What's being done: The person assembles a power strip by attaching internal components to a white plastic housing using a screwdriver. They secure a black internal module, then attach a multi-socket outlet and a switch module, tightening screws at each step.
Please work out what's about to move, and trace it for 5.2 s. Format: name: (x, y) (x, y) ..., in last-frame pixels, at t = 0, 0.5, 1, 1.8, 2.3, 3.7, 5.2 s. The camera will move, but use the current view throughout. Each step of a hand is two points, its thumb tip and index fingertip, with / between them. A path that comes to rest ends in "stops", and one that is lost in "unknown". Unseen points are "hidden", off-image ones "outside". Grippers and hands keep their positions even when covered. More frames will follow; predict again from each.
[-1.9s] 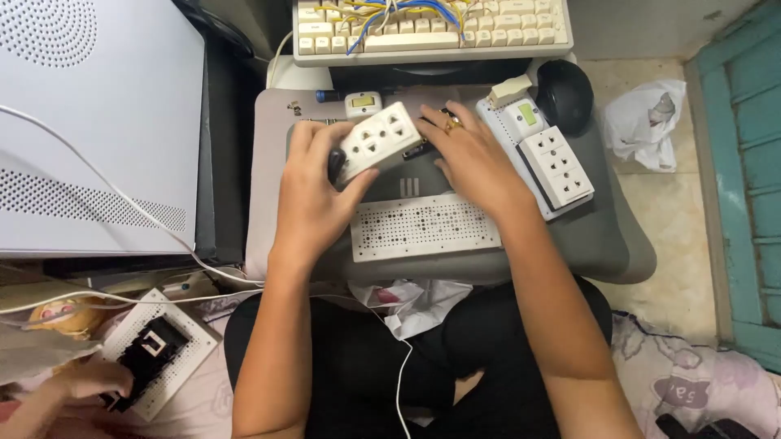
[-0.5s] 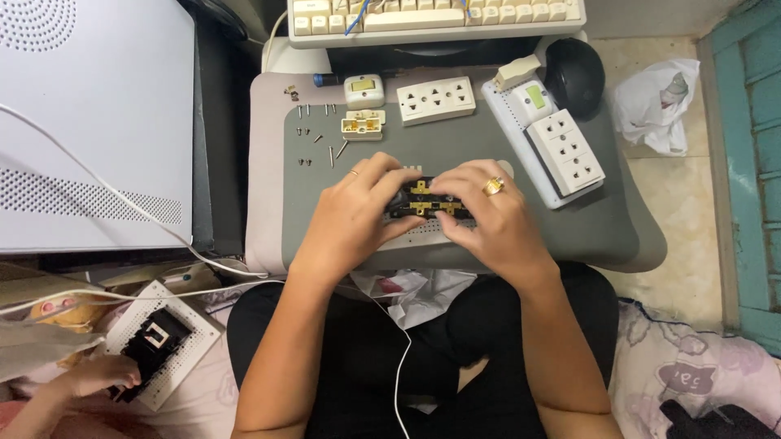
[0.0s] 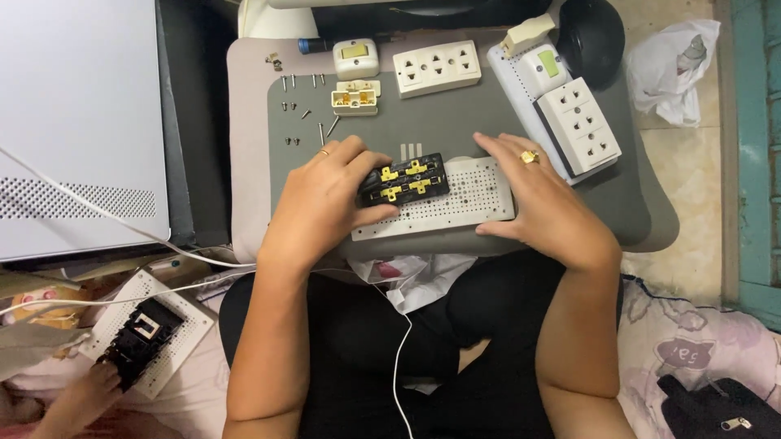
black module with brass contacts: (406, 180) (394, 159) (398, 192) (391, 155) (423, 160) (477, 146) (462, 148)
white perforated plastic board: (437, 200) (440, 194) (432, 195) (456, 127) (489, 123) (544, 115) (525, 118)
black-handled screwdriver: hidden hidden (356, 199) (348, 167) (377, 180) (384, 188) (377, 190)
left hand: (386, 215)/(383, 167) (379, 193)/(369, 146) (382, 219)/(381, 172) (385, 190)/(357, 148) (421, 193)/(384, 152) (435, 198)/(420, 139) (416, 177)/(404, 136)
right hand: (485, 237)/(484, 142) (485, 228)/(489, 133) (418, 222)/(420, 158) (445, 171)/(522, 103) (452, 172)/(462, 122) (525, 146)/(530, 102) (500, 158)/(508, 112)

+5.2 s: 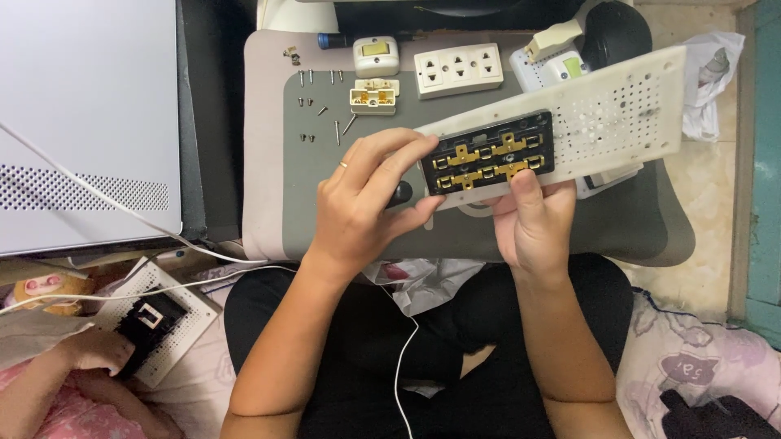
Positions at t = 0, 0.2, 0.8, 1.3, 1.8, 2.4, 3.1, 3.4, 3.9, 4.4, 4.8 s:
black module with brass contacts: (488, 154) (492, 157) (494, 159) (499, 162) (498, 162) (502, 167) (503, 162) (503, 160) (502, 162) stops
white perforated plastic board: (555, 127) (556, 127) (561, 131) (562, 128) (567, 128) (574, 141) stops
left hand: (440, 182)/(433, 139) (446, 188)/(439, 147) (444, 186)/(444, 146) (448, 186)/(446, 148) (450, 184)/(447, 155) stops
right hand: (525, 166)/(534, 119) (530, 166)/(542, 119) (528, 173)/(548, 120) (530, 165)/(544, 116) (520, 188)/(531, 154) (520, 174)/(557, 111) (529, 172)/(563, 114) (533, 170)/(551, 120) (530, 171)/(555, 117) (521, 176)/(557, 114) (521, 174)/(552, 118)

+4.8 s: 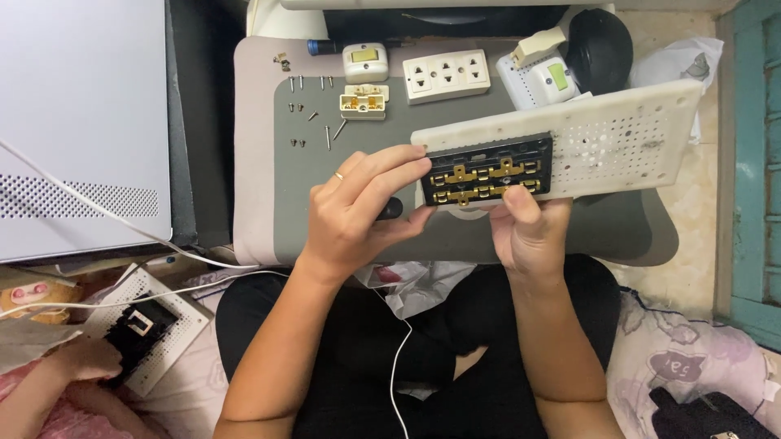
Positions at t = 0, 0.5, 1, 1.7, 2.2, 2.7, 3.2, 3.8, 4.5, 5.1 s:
black module with brass contacts: (487, 171) (491, 166) (470, 158) (459, 157) (458, 157) (453, 157) (452, 157) (460, 152) (461, 151) (468, 149)
white perforated plastic board: (556, 144) (557, 141) (527, 140) (511, 138) (510, 137) (505, 137) (502, 138) (514, 137) (515, 136) (523, 136)
black-handled screwdriver: (392, 209) (395, 204) (287, 139) (275, 95) (269, 98) (276, 92) (276, 91) (234, 125) (265, 123) (366, 190)
left hand: (428, 187)/(433, 164) (429, 186)/(432, 161) (293, 136)/(297, 124) (267, 114)/(277, 82) (270, 100)/(275, 93) (285, 91)/(283, 84) (287, 100)/(278, 95) (256, 103)/(251, 108) (286, 118)/(281, 113) (400, 177)/(396, 179)
right hand: (507, 179)/(537, 124) (517, 173)/(538, 123) (494, 162)/(515, 128) (479, 165)/(511, 121) (478, 162)/(503, 125) (473, 162)/(506, 120) (473, 151)/(493, 122) (480, 159)/(504, 123) (481, 157)/(499, 125) (491, 158)/(503, 129)

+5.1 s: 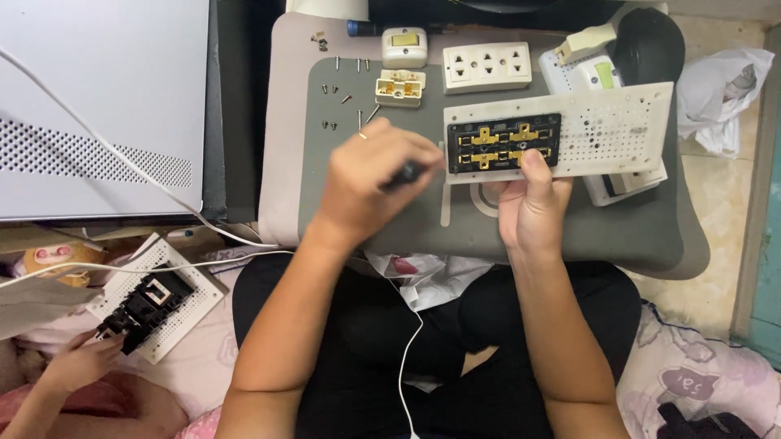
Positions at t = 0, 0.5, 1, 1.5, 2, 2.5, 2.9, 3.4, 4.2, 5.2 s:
white perforated plastic board: (563, 134) (561, 135) (559, 134) (556, 135) (556, 135) (555, 135) (550, 135) (549, 136) (552, 134) (579, 147)
black-handled screwdriver: (404, 176) (438, 189) (361, 197) (411, 181) (434, 177) (432, 175) (430, 176) (424, 180) (415, 172) (428, 190)
small metal screw: hidden (461, 171) (453, 166) (450, 171) (450, 167) (448, 167) (445, 167) (444, 167) (444, 167) hidden
left hand: (439, 165)/(436, 167) (457, 163)/(446, 178) (397, 213)/(385, 186) (395, 185)/(377, 182) (451, 209)/(432, 185) (438, 192)/(423, 170) (425, 182)/(428, 168) (404, 187)/(441, 158) (420, 181)/(422, 137) (428, 201)/(421, 185)
right hand: (528, 154)/(541, 126) (532, 149)/(542, 124) (526, 147)/(543, 125) (523, 148)/(541, 125) (520, 144)/(543, 127) (513, 152)/(551, 121) (507, 154)/(556, 121) (507, 154)/(548, 122) (506, 152)/(545, 123) (508, 162)/(585, 137)

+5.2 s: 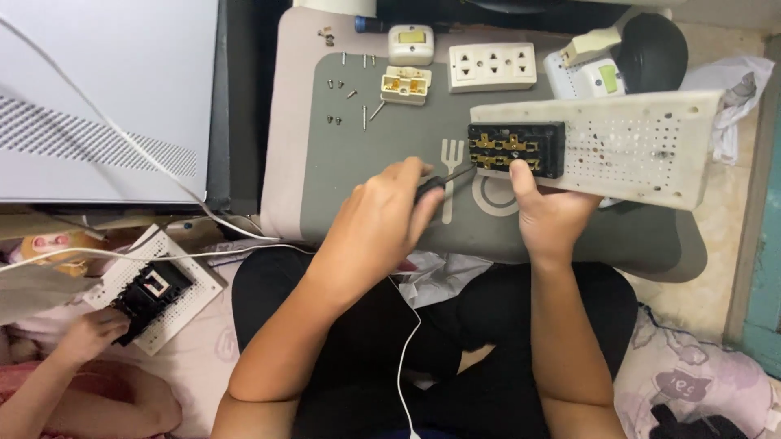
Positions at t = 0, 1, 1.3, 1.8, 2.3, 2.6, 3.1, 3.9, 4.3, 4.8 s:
black module with brass contacts: (516, 149) (513, 147) (511, 147) (508, 148) (507, 150) (506, 148) (507, 148) (500, 151) (480, 170) (482, 177)
white perforated plastic board: (586, 146) (584, 147) (582, 147) (576, 145) (575, 147) (572, 149) (572, 148) (569, 129) (523, 125) (512, 127)
black-handled screwdriver: (434, 184) (439, 180) (442, 175) (435, 177) (433, 178) (439, 179) (437, 175) (357, 110) (315, 63) (316, 67)
left hand: (434, 196)/(427, 179) (427, 194)/(435, 177) (430, 191)/(435, 179) (438, 186)/(431, 175) (431, 186)/(427, 178) (441, 191)/(440, 179) (438, 189)/(433, 174) (373, 111)/(377, 95) (315, 68)/(318, 45) (312, 78)/(328, 55)
right hand: (513, 160)/(592, 136) (514, 161)/(588, 131) (513, 161)/(587, 132) (507, 163)/(579, 133) (505, 163)/(575, 132) (503, 163)/(580, 132) (499, 161)/(574, 129) (511, 158)/(573, 115) (495, 161)/(513, 126) (501, 159)/(509, 123)

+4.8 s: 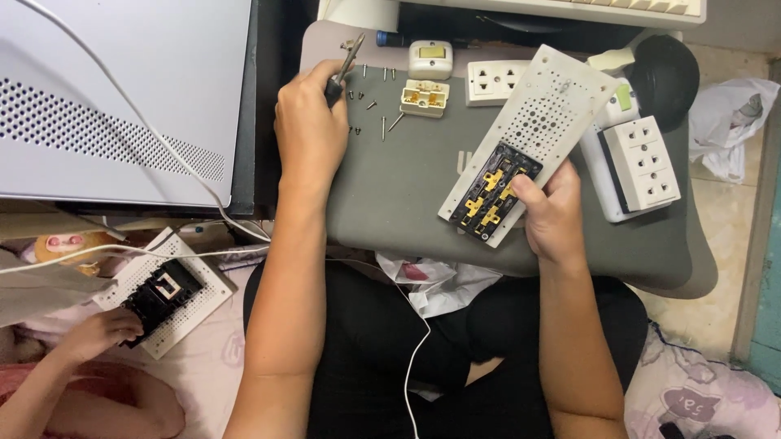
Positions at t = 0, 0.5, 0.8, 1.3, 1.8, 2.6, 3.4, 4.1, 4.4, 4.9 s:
black module with brass contacts: (495, 191) (498, 193) (499, 195) (500, 195) (499, 195) (499, 195) (506, 200) (495, 208) stops
white perforated plastic board: (526, 144) (528, 145) (528, 146) (527, 145) (527, 146) (527, 145) (529, 148) (512, 160) (514, 156) (517, 155)
black-handled screwdriver: (338, 83) (341, 88) (335, 83) (335, 85) (354, 93) (346, 88) (363, 97) (437, 168) (427, 180) (440, 183)
left hand: (333, 93)/(350, 71) (336, 97)/(355, 81) (334, 88)/(350, 66) (325, 104)/(343, 72) (350, 99)/(368, 74) (335, 102)/(363, 71) (360, 102)/(365, 103) (477, 171)/(478, 170) (473, 174)/(473, 169) (490, 186)/(478, 187)
right hand: (515, 174)/(522, 140) (517, 175)/(525, 137) (520, 174)/(525, 135) (518, 174)/(524, 135) (517, 175)/(522, 136) (517, 174)/(522, 137) (523, 179)/(516, 140) (506, 193)/(507, 142) stops

